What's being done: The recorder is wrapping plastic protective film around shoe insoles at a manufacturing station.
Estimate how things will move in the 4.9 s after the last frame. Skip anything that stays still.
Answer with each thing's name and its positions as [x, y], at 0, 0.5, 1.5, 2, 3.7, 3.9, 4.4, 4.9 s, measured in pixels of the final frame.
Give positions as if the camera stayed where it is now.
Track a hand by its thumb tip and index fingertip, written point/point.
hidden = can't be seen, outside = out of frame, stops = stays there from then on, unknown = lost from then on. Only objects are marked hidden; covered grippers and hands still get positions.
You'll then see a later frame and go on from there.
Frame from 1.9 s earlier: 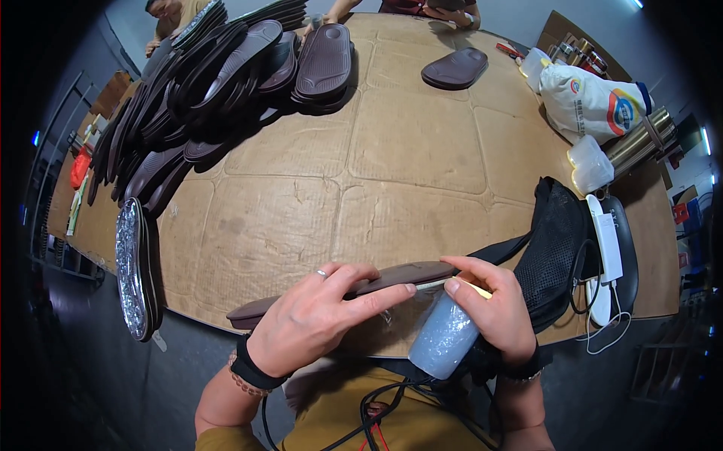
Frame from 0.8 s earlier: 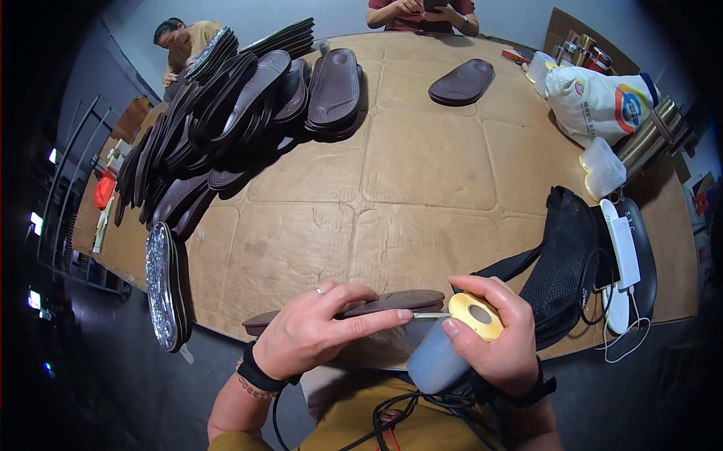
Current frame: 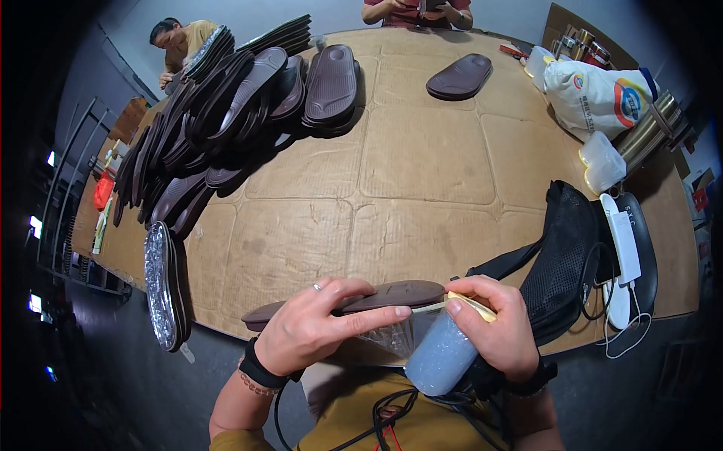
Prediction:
dark brown shoe insole: [367, 301] [359, 292] [311, 310] [338, 321] [317, 324] [318, 325] [327, 327] [333, 331]
clear film roll with yellow tape edge: [447, 345] [441, 338] [411, 348] [395, 374] [435, 350] [439, 347] [437, 340] [432, 339]
left hand: [354, 318]/[403, 313] [355, 307]/[402, 299] [295, 376]/[326, 229] [345, 378]/[379, 257] [329, 386]/[361, 265] [331, 387]/[363, 264] [341, 385]/[369, 268] [346, 386]/[373, 271]
right hand: [445, 306]/[446, 295] [443, 293]/[438, 261] [402, 303]/[402, 260] [380, 370]/[372, 275] [403, 341]/[393, 304] [400, 329]/[398, 295] [398, 319]/[400, 282] [392, 321]/[395, 288]

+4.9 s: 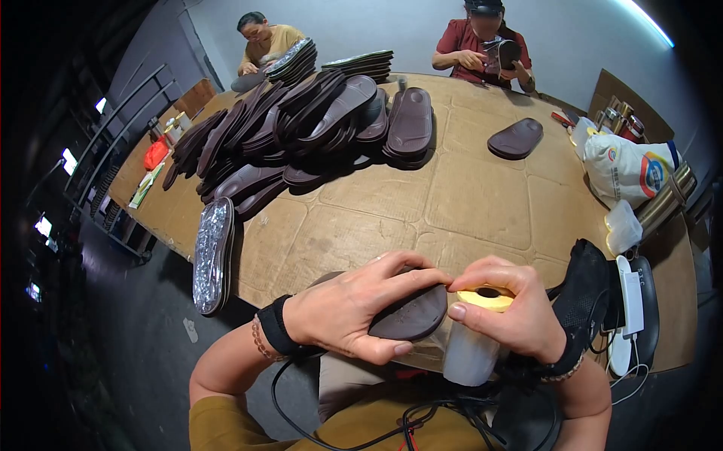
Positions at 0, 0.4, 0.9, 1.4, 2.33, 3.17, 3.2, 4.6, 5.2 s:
dark brown shoe insole: [401, 315] [393, 313] [372, 317] [379, 306] [373, 303] [394, 297] [395, 296] [411, 284] [404, 273]
clear film roll with yellow tape edge: [476, 334] [463, 348] [448, 358] [483, 321] [457, 315] [450, 333] [450, 334] [459, 328] [470, 290]
left hand: [403, 362]/[440, 275] [387, 381]/[436, 299] [384, 386]/[410, 301] [404, 387]/[428, 304] [398, 383]/[413, 303] [406, 390]/[411, 298] [406, 389]/[411, 298] [410, 359]/[434, 291] [401, 347]/[429, 267]
right hand: [449, 313]/[453, 291] [424, 350]/[437, 311] [420, 389]/[428, 319] [438, 339]/[469, 289] [421, 329]/[443, 287] [419, 354]/[433, 310] [418, 354]/[431, 310] [436, 354]/[441, 299] [441, 309]/[458, 260]

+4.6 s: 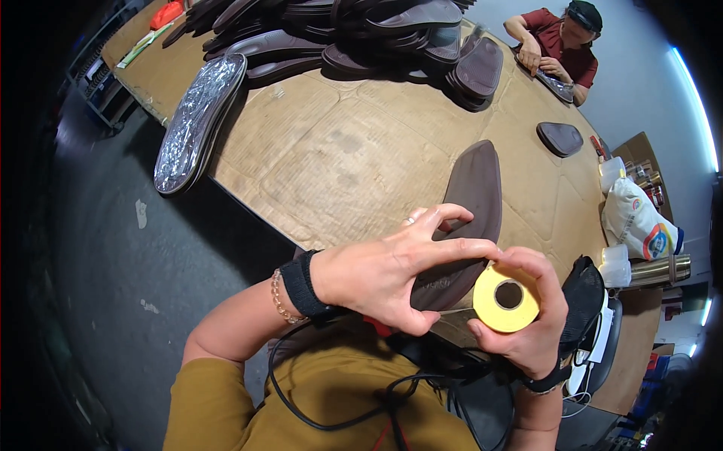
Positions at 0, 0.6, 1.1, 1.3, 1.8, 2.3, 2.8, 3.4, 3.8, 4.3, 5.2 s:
dark brown shoe insole: [465, 231] [474, 215] [474, 216] [474, 218] [465, 222] [462, 224] stops
clear film roll with yellow tape edge: [505, 300] [547, 265] [540, 262] [538, 265] [507, 281] [508, 287] [510, 268] [500, 269] [490, 276] [486, 277] [511, 255]
left hand: [429, 319]/[495, 250] [438, 304]/[503, 220] [438, 305]/[503, 223] [438, 305]/[503, 226] [446, 299]/[481, 245] [436, 307]/[476, 248] [434, 308]/[468, 238] [431, 308]/[456, 229] [421, 313]/[459, 233] [434, 299]/[469, 236] [440, 294]/[475, 240]
right hand: [463, 320]/[500, 261] [499, 272]/[551, 228] [496, 268]/[545, 228] [495, 270]/[541, 230] [475, 287]/[518, 242] [468, 318]/[513, 238] [474, 278]/[518, 232] [468, 278]/[506, 236] [459, 285]/[497, 245] [461, 287]/[495, 241] [476, 269]/[523, 221]

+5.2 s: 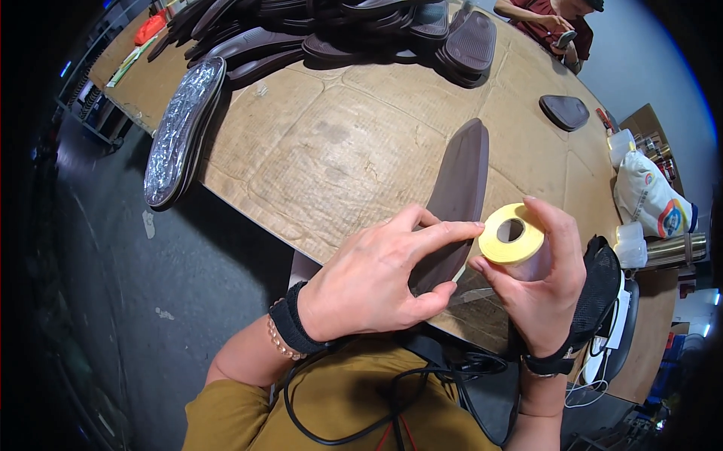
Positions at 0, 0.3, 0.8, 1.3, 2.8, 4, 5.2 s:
clear film roll with yellow tape edge: [517, 241] [512, 241] [501, 240] [526, 224] [523, 214] [506, 203] [518, 182]
left hand: [440, 288]/[477, 226] [439, 287]/[477, 224] [449, 262]/[477, 197] [448, 266]/[475, 200] [451, 245]/[464, 200] [464, 220]/[454, 164] [470, 224]/[455, 168]
right hand: [480, 259]/[528, 203] [474, 258]/[522, 202] [475, 261]/[512, 189] [493, 243]/[532, 186] [494, 242]/[522, 176] [481, 216]/[506, 165] [492, 196]/[521, 146]

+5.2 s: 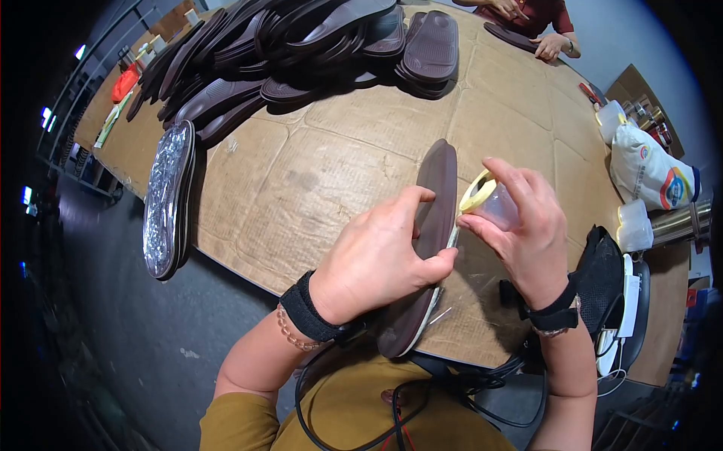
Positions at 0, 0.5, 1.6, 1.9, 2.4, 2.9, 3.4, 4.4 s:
dark brown shoe insole: [433, 239] [431, 239] [424, 251] [424, 260] [411, 275] [411, 278] [412, 278] [405, 285]
clear film roll with yellow tape edge: [491, 202] [485, 201] [490, 200] [494, 201] [489, 222] [480, 216] [475, 217] [467, 214]
left hand: [445, 254]/[426, 196] [446, 251]/[425, 195] [448, 232]/[419, 172] [449, 245]/[424, 181] [426, 281]/[403, 207] [432, 283]/[399, 209] [434, 284]/[398, 209] [429, 254]/[403, 191]
right hand: [466, 220]/[490, 162] [463, 219]/[485, 164] [465, 225]/[478, 162] [475, 230]/[475, 164] [465, 257]/[470, 185] [454, 238]/[472, 182] [453, 237]/[467, 182] [446, 232]/[459, 180]

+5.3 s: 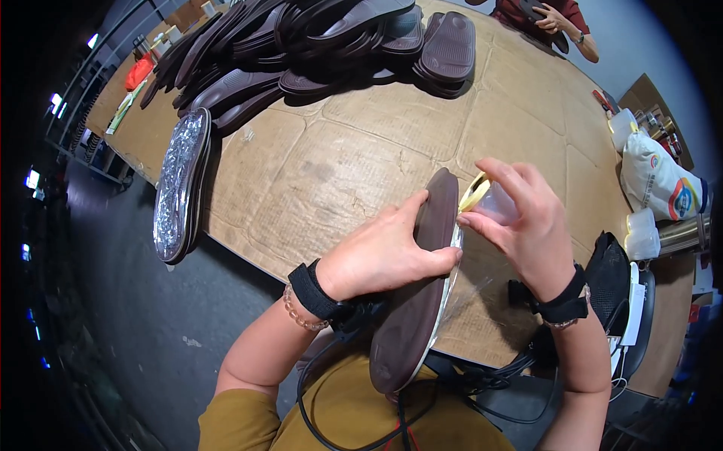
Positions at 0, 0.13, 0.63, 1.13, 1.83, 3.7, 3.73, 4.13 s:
clear film roll with yellow tape edge: [489, 200] [490, 201] [482, 201] [489, 197] [489, 173] [490, 179] stops
left hand: [456, 255]/[418, 200] [454, 256]/[420, 198] [449, 227]/[419, 196] [454, 223]/[418, 200] [457, 229]/[415, 200] [457, 233]/[432, 169] stops
right hand: [468, 218]/[483, 167] [469, 219]/[484, 168] [462, 214]/[476, 164] [475, 216]/[480, 160] [466, 195]/[485, 137] [471, 196]/[488, 140] stops

